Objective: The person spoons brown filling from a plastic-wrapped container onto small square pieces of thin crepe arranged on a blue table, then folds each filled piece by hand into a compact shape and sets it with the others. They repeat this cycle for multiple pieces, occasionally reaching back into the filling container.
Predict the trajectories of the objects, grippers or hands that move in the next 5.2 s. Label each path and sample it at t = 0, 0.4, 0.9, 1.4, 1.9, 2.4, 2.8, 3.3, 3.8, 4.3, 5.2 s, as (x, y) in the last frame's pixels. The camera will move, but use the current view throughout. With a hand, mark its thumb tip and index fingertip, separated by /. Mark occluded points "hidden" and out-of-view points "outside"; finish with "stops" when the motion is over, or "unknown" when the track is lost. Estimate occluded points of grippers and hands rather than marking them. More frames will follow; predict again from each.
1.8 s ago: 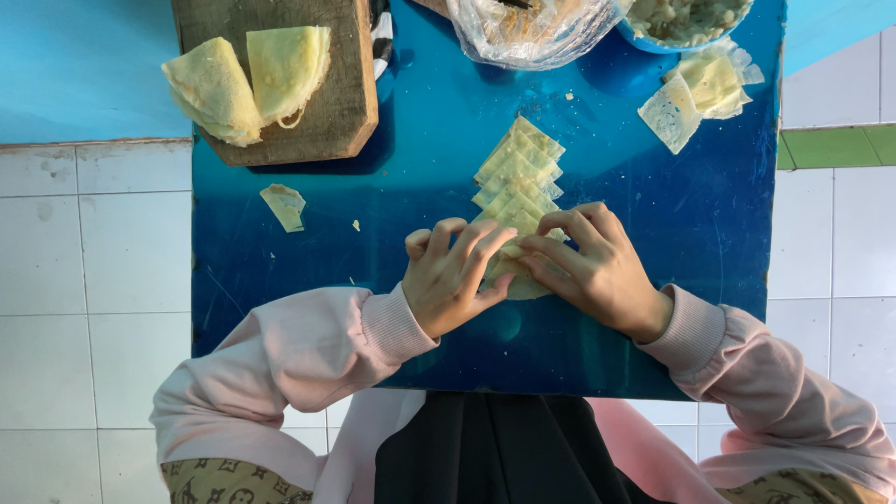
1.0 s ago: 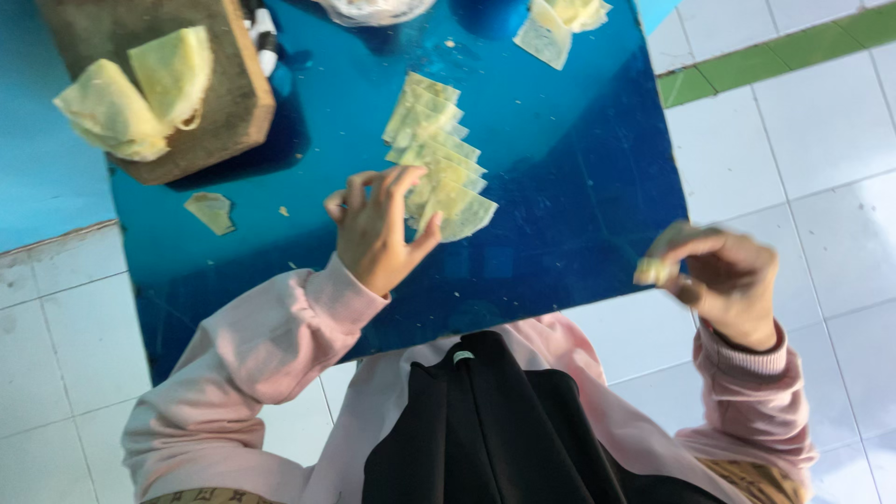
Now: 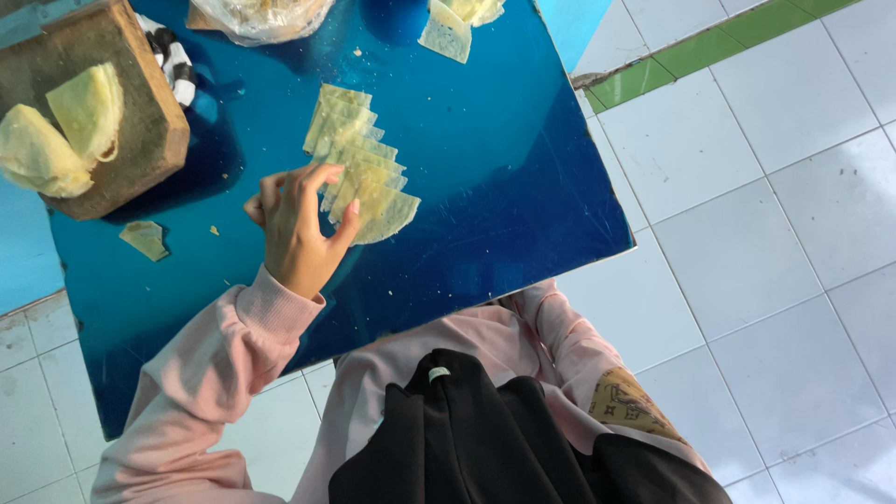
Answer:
small black spoon: outside outside outside outside outside outside outside outside outside (409, 183) (414, 207)
left hand: (351, 203)/(338, 173) (351, 209)/(339, 180) (363, 254)/(356, 223) (371, 238)/(371, 230) (385, 243)/(386, 237) (398, 252)/(400, 247) (395, 258)/(399, 250) (391, 252)/(391, 246) (380, 246)/(384, 242) (386, 239)/(374, 237) (388, 227)/(371, 226)
right hand: (488, 155)/(474, 148) (483, 133)/(464, 125) (495, 239)/(490, 231) (522, 296)/(498, 287) (317, 0)/outside outside outside outside outside (464, 179)/(455, 169) (474, 217)/(452, 210)

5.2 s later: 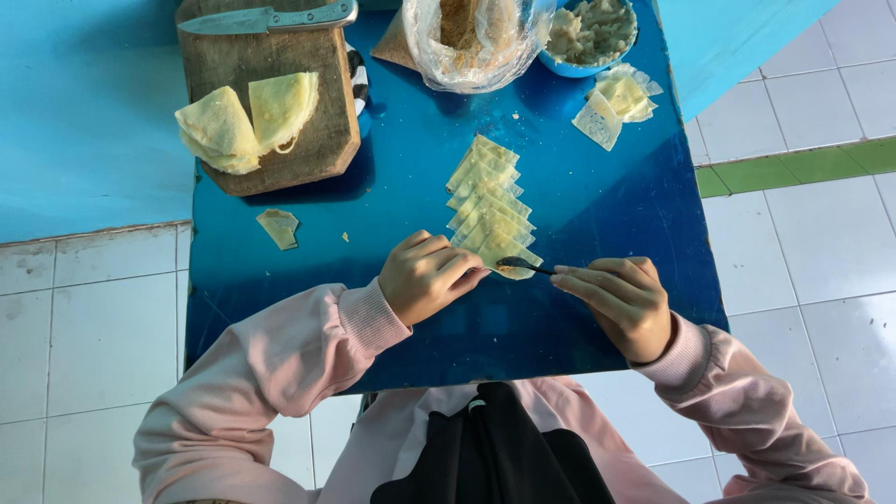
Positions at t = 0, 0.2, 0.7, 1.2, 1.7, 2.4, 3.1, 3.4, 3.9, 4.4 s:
small black spoon: (533, 267) (522, 269) (527, 268) (543, 238) (475, 10) (478, 28) (539, 243) (524, 257) (532, 268) (537, 261)
right hand: (572, 288)/(557, 277) (561, 287)/(551, 277) (564, 276)/(562, 264) (584, 240)/(580, 227) (490, 17)/(492, 10) (492, 25)/(490, 15) (572, 245)/(565, 231) (554, 270)/(547, 256) (578, 288)/(559, 275) (571, 276)/(570, 262)

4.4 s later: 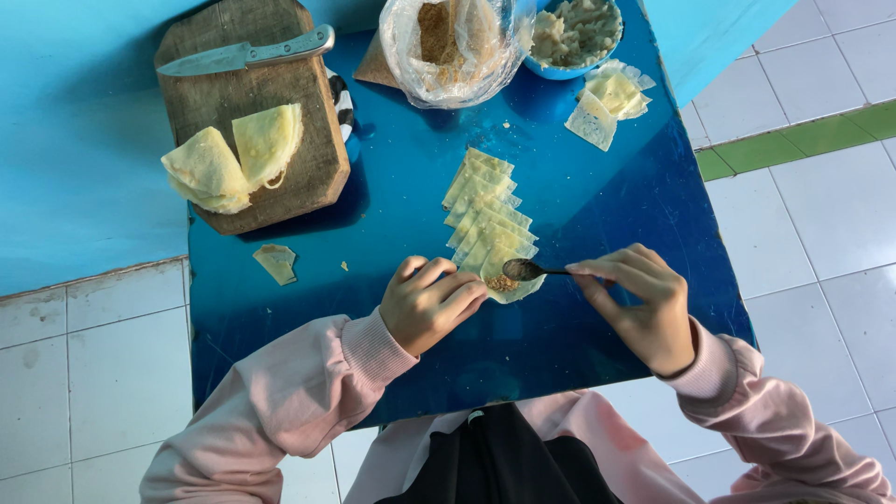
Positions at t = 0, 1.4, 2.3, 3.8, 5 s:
small black spoon: (542, 270) (452, 70) stops
left hand: (482, 294)/(480, 289) (492, 301)/(496, 284) (487, 304)/(494, 293) (487, 317)/(493, 303) (489, 317)/(500, 296)
right hand: (578, 283)/(576, 269) (486, 122)/(466, 105) (543, 285)/(535, 274) (541, 313)/(529, 295) (542, 314)/(519, 295)

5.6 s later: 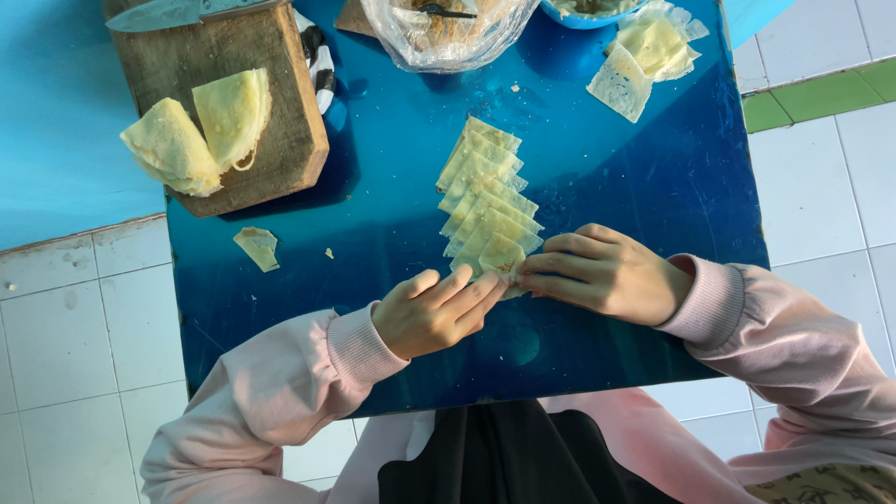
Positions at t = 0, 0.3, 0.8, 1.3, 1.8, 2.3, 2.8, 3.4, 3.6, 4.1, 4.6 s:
left hand: (488, 301)/(503, 276) (488, 303)/(502, 277) (507, 301)/(504, 274) (497, 286)/(499, 272) (497, 292)/(492, 276) (495, 283)/(490, 277) (493, 276)/(475, 271) (490, 272)/(489, 261) (492, 268)/(493, 255) (495, 278)/(492, 267) (497, 276)/(487, 267)
right hand: (547, 295)/(523, 277) (554, 291)/(530, 284) (530, 281)/(525, 264) (535, 285)/(518, 268) (539, 291)/(522, 273) (534, 279)/(523, 262) (531, 267)/(526, 254) (528, 262)/(528, 252) (529, 262)/(526, 250) (531, 275)/(523, 256) (533, 265)/(518, 251)

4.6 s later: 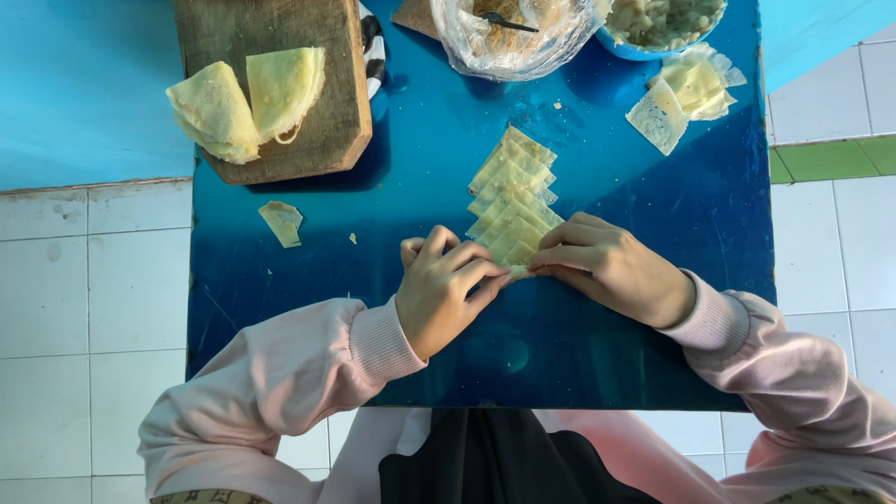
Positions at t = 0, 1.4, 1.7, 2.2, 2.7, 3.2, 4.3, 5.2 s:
thin yellow crepe piece: (519, 266) (518, 263) (518, 262) (524, 265) (522, 264) (515, 258) (514, 253) (519, 243)
left hand: (508, 284)/(500, 274) (508, 276)/(506, 266) (507, 279)/(506, 266) (508, 280)/(507, 266) (509, 276)/(507, 265) (510, 270)/(490, 260) (513, 269)/(506, 256) (511, 259)/(505, 249)
right hand: (546, 278)/(533, 263) (542, 280)/(518, 260) (543, 282)/(518, 260) (558, 295)/(522, 277) (544, 282)/(534, 263) (543, 265)/(525, 248) (535, 270)/(526, 252) (530, 263)/(523, 242)

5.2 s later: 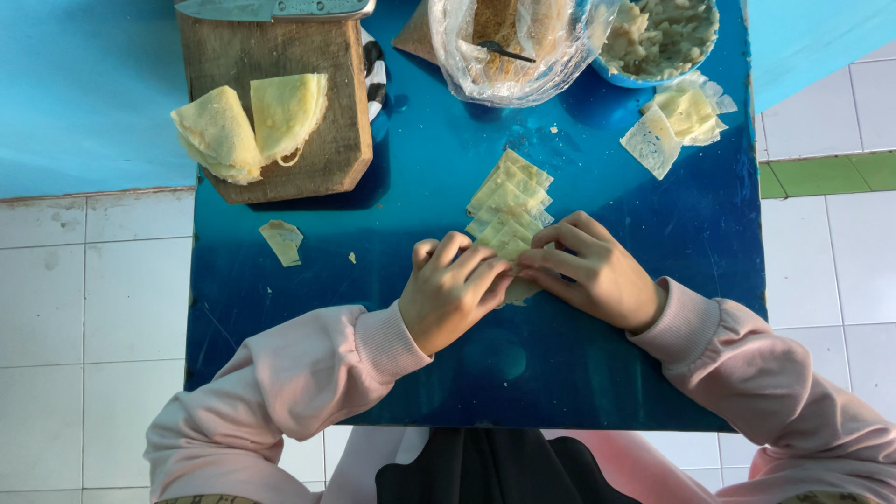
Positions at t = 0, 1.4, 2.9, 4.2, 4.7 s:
small black spoon: (508, 53) (508, 53) (508, 53) (508, 39) (492, 32)
thin yellow crepe piece: (517, 262) (650, 461) hidden hidden hidden
left hand: (509, 277)/(502, 267) (477, 262)/(471, 221) (476, 266)/(484, 240) (479, 293)/(490, 279) (481, 295)/(496, 285)
right hand: (528, 282)/(520, 261) (678, 465)/(662, 443) (620, 403)/(603, 372) (522, 51)/(513, 33) (508, 28)/(503, 21)

